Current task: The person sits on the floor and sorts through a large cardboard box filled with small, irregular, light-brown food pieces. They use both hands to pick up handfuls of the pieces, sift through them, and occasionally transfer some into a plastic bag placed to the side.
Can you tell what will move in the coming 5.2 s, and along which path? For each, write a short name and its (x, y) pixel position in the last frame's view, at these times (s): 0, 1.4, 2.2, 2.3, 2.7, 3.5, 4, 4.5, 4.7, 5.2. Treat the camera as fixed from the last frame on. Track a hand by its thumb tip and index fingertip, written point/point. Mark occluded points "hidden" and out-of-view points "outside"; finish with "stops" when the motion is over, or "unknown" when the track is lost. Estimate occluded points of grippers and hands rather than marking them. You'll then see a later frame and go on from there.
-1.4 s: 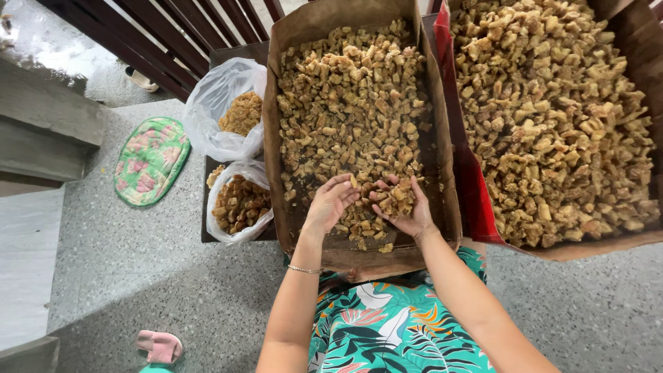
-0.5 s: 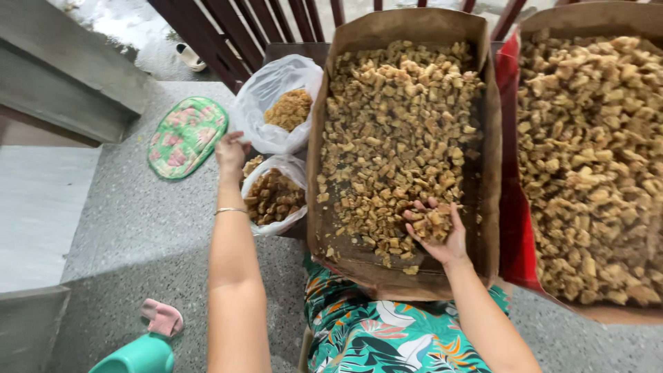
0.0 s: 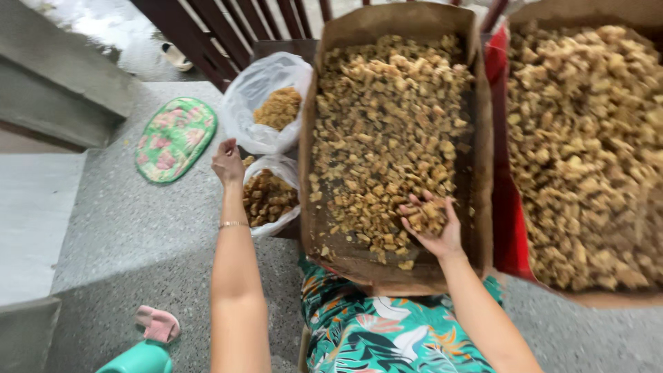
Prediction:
handful of light-brown food pieces: hidden hidden (428, 213) (430, 212) (454, 212) (441, 213) (469, 205) (457, 207) (446, 208) (458, 202)
left hand: (234, 143)/(234, 138) (409, 227)/(403, 198) (427, 199)/(429, 184) (418, 191)/(420, 178) (405, 221)/(415, 198) (416, 205)/(419, 186) (427, 225)/(440, 217) (403, 201)/(411, 188) (418, 191)/(419, 177) (427, 237)/(433, 232)
right hand: (448, 197)/(426, 192) (591, 145)/(615, 136) (447, 192)/(420, 195) (453, 192)/(424, 191) (457, 197)/(459, 187) (467, 191)/(441, 186) (489, 192)/(477, 185) (480, 190)/(461, 184) (469, 191)/(446, 186) (476, 192)/(466, 184)

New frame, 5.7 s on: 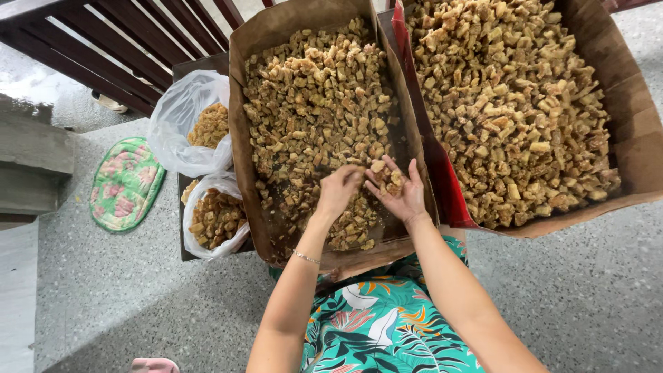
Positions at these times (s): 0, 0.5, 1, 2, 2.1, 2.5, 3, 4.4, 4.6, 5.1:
left hand: (357, 175)/(359, 167) (347, 237)/(341, 203) (332, 193)/(334, 190) (386, 183)/(388, 169) (388, 181)/(389, 164) (354, 200)/(360, 190) (355, 217)/(358, 204) (381, 175)/(388, 171) (387, 169)/(392, 166) (325, 197)/(311, 177)
right hand: (416, 160)/(383, 156) (406, 160)/(389, 159) (409, 160)/(387, 158) (403, 162)/(376, 161) (399, 164)/(376, 163) (400, 164)/(395, 167) (402, 164)/(396, 168) (408, 161)/(382, 161) (408, 161)/(382, 164) (404, 165)/(390, 167)

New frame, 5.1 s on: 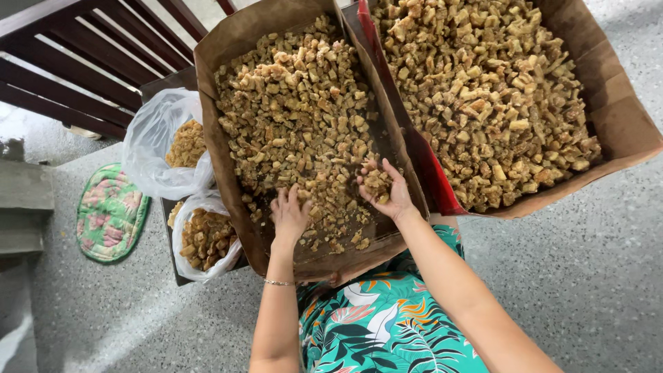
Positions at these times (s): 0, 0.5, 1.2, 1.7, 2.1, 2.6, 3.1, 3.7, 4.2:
handful of light-brown food pieces: (377, 183) (442, 134) hidden hidden hidden hidden hidden hidden hidden
handful of light-brown food pieces: hidden hidden hidden hidden (368, 171) (378, 173) (369, 181) (387, 176) (379, 180)
left hand: (312, 202)/(296, 184) (322, 216)/(296, 191) (316, 220)/(309, 199) (352, 179)/(358, 170) (340, 175)/(341, 153) (318, 172)/(324, 175) (359, 164)/(371, 166) (341, 190)/(344, 176) (342, 189)/(340, 176)
right hand: (386, 160)/(372, 164) (466, 112)/(448, 120) (372, 172)/(366, 171) (373, 168)/(356, 176) (396, 156)/(371, 154) (391, 159)/(379, 161) (386, 158)/(356, 166) (400, 154)/(389, 156) (398, 156)/(376, 151)

